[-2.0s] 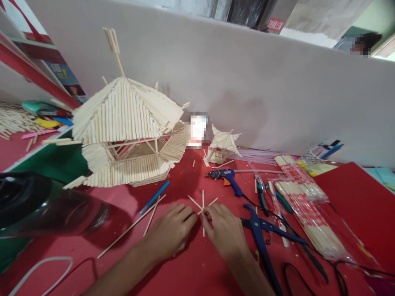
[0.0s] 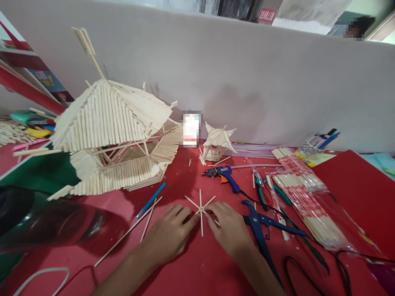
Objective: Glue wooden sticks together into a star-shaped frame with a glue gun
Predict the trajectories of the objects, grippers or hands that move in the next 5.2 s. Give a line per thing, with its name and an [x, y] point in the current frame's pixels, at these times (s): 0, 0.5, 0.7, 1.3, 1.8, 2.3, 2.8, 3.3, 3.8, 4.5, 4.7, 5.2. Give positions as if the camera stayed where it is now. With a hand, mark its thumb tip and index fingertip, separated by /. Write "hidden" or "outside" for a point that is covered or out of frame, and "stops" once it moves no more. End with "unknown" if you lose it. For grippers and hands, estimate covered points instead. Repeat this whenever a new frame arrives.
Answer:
left hand: [187, 229]/[199, 218] [188, 230]/[200, 218] [190, 229]/[200, 218] [189, 229]/[200, 217] [189, 229]/[200, 217] [188, 230]/[199, 217] [189, 230]/[200, 217] [189, 229]/[200, 217] [186, 229]/[197, 219] [185, 229]/[196, 220] [186, 224]/[193, 220] [182, 214]/[189, 214]
right hand: [208, 213]/[205, 213] [207, 215]/[200, 214] [208, 216]/[200, 215] [208, 216]/[200, 215] [208, 217]/[198, 214] [209, 217]/[198, 214] [209, 217]/[198, 215] [210, 216]/[200, 215] [211, 218]/[199, 215] [211, 216]/[205, 216] [215, 217]/[211, 220] [210, 212]/[207, 217]

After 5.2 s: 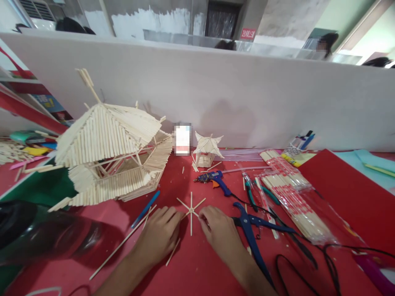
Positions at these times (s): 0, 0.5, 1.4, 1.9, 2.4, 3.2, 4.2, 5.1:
blue pipe cutter: [246, 222] [246, 222] [246, 222] [246, 222] [246, 222] [249, 224] [205, 204] [197, 206]
short wooden stick: [173, 252] hidden hidden [181, 228] [172, 218] [169, 217] [187, 219] [181, 221]
left hand: [176, 221]/[184, 221] [174, 244]/[176, 242] [184, 223]/[187, 220] [186, 225]/[184, 212] [177, 217]/[175, 205] [172, 217]/[171, 202] [195, 213]/[192, 197] [187, 215]/[186, 200]
right hand: [204, 217]/[201, 222] [202, 214]/[198, 216] [235, 194]/[230, 190] [224, 192]/[220, 188] [219, 185]/[220, 181] [252, 233]/[253, 219] [215, 208]/[212, 209] [207, 212]/[207, 210]

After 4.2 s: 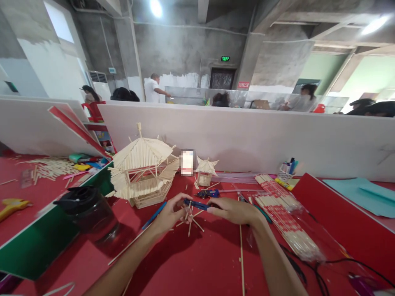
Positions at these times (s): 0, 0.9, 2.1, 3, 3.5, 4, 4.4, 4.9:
blue pipe cutter: [201, 206] [196, 208] [196, 207] [195, 208] [195, 207] [196, 211] [201, 219] [196, 220]
left hand: [193, 208]/[192, 201] [187, 210]/[188, 203] [187, 210]/[187, 203] [186, 209]/[186, 203] [186, 209]/[186, 204] [187, 213]/[186, 209] [193, 222]/[192, 218] [185, 219]/[185, 220]
right hand: [207, 208]/[207, 213] [203, 212]/[203, 214] [202, 211]/[201, 213] [201, 212]/[201, 212] [201, 212]/[200, 212] [199, 216]/[206, 220] [206, 227]/[211, 231] [201, 223]/[206, 230]

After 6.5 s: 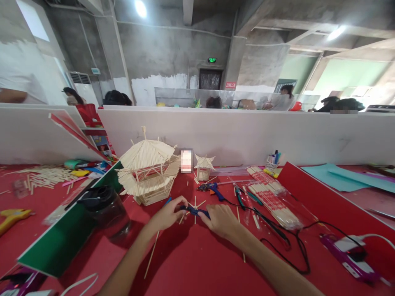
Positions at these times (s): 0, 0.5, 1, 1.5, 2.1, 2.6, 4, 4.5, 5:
blue hot glue gun: [212, 187] [212, 187] [212, 187] [212, 187] [212, 186] [220, 177] [215, 211] stops
blue pipe cutter: [196, 212] [191, 219] [221, 218] [234, 219] [232, 210] stops
short wooden stick: [182, 219] [180, 232] [180, 232] [180, 232] [180, 232] [180, 232] hidden hidden hidden
left hand: [190, 211]/[186, 208] [182, 214]/[176, 216] [180, 208]/[178, 211] [189, 212]/[188, 214] [190, 210]/[188, 215] [190, 209]/[189, 214] [192, 210]/[192, 215] stops
right hand: [200, 211]/[208, 215] [191, 220]/[200, 217] [223, 223]/[229, 215] [231, 225]/[238, 216] [214, 191]/[218, 189] [223, 187]/[219, 181] [210, 215]/[218, 217] stops

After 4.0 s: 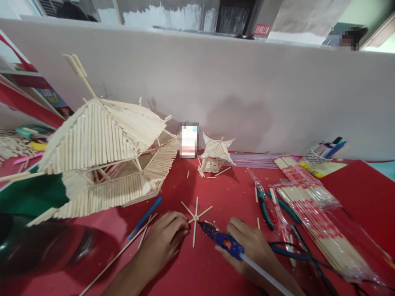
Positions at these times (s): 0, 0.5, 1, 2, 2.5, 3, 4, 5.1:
blue hot glue gun: [226, 242] [227, 242] [225, 245] [248, 217] [231, 194] [222, 189] stops
left hand: [188, 228]/[188, 233] [188, 228]/[188, 233] [188, 228]/[188, 233] [187, 227]/[187, 232] [186, 227]/[188, 230] [192, 229]/[192, 232] [194, 220]/[195, 223] [198, 234]/[190, 224]
right hand: [217, 242]/[229, 243] [217, 241]/[230, 242] [217, 242]/[227, 244] [243, 227]/[240, 217] [238, 209]/[231, 204] [229, 200]/[233, 195] [212, 216]/[208, 211] [202, 222]/[198, 217]

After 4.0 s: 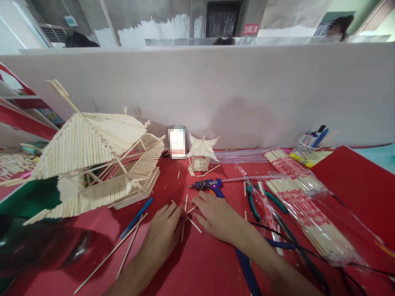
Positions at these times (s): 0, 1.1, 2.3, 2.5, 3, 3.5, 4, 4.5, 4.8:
left hand: [183, 218]/[184, 221] [186, 231]/[179, 222] [186, 231]/[178, 223] [186, 231]/[178, 222] [186, 231]/[178, 221] [169, 222]/[178, 212] [169, 221]/[177, 207] [167, 228]/[174, 210] [165, 233]/[173, 212]
right hand: [197, 213]/[194, 209] [190, 219]/[186, 216] [191, 216]/[187, 216] [190, 216]/[187, 216] [189, 217]/[186, 216] [191, 220]/[188, 212] [195, 230]/[188, 209] [204, 232]/[192, 210] [203, 231]/[191, 212]

